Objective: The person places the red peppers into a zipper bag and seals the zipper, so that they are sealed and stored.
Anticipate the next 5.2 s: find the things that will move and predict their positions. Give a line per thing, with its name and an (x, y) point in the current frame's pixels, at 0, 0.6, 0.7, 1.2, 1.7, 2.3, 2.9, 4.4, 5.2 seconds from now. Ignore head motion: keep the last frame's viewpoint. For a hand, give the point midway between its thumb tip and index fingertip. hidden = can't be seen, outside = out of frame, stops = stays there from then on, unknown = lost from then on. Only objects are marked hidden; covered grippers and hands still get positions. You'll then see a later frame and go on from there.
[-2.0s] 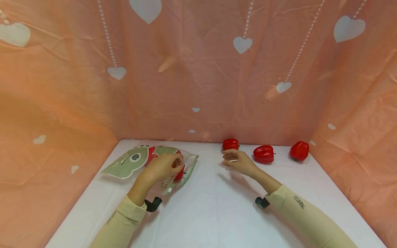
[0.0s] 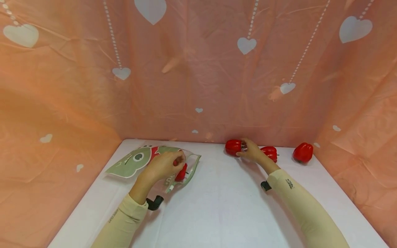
red bell pepper: (234, 147) (231, 151) (229, 151) (216, 160) (204, 168) (195, 172) (189, 175) (182, 177) (177, 176)
right hand: (235, 147) (233, 152) (232, 152) (220, 162) (208, 170) (199, 173) (193, 176) (183, 176) (181, 176)

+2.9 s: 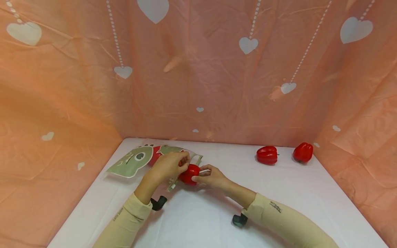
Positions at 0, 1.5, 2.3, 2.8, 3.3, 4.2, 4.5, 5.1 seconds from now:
red bell pepper: (190, 174) (184, 176) (178, 175) stops
right hand: (194, 175) (184, 175) (182, 176) (189, 175) (201, 172) (228, 166) (235, 165) (247, 159)

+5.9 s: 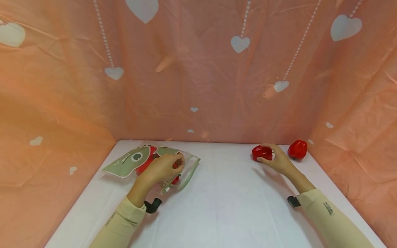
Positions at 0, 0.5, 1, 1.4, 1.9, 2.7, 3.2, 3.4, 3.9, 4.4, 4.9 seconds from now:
red bell pepper: (262, 154) (262, 154) (262, 153) (262, 154) (261, 155) (251, 156) (240, 158) (236, 158) (226, 164) (216, 169) (206, 173)
right hand: (258, 153) (262, 150) (262, 151) (263, 152) (264, 153) (254, 154) (244, 156) (239, 158) (230, 163) (219, 169) (209, 172)

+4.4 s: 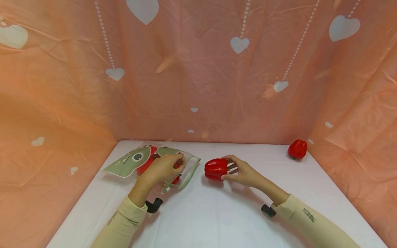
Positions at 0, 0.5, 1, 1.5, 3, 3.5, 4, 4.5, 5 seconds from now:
red bell pepper: (216, 169) (206, 173) (197, 176) (191, 177) (187, 177) (185, 177) (183, 176) (181, 176) (179, 176)
right hand: (219, 169) (210, 172) (201, 175) (195, 176) (194, 177) (192, 177) (190, 176) (187, 176) (183, 176)

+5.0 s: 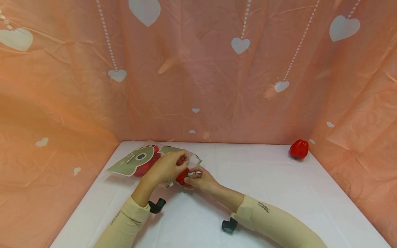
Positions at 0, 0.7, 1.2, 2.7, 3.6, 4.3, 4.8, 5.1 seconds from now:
right hand: (185, 176) (183, 177) (192, 177) (263, 152) (288, 141) (297, 143) (299, 146) (298, 147)

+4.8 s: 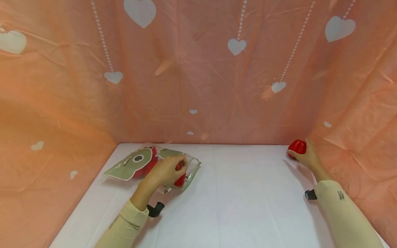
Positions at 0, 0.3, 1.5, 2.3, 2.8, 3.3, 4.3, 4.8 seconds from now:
red bell pepper: (297, 149) (297, 150) (292, 151) (264, 151) (248, 155) (233, 161) (208, 170) (202, 170)
right hand: (296, 146) (296, 147) (292, 149) (267, 149) (253, 155) (239, 161) (214, 171) (207, 173)

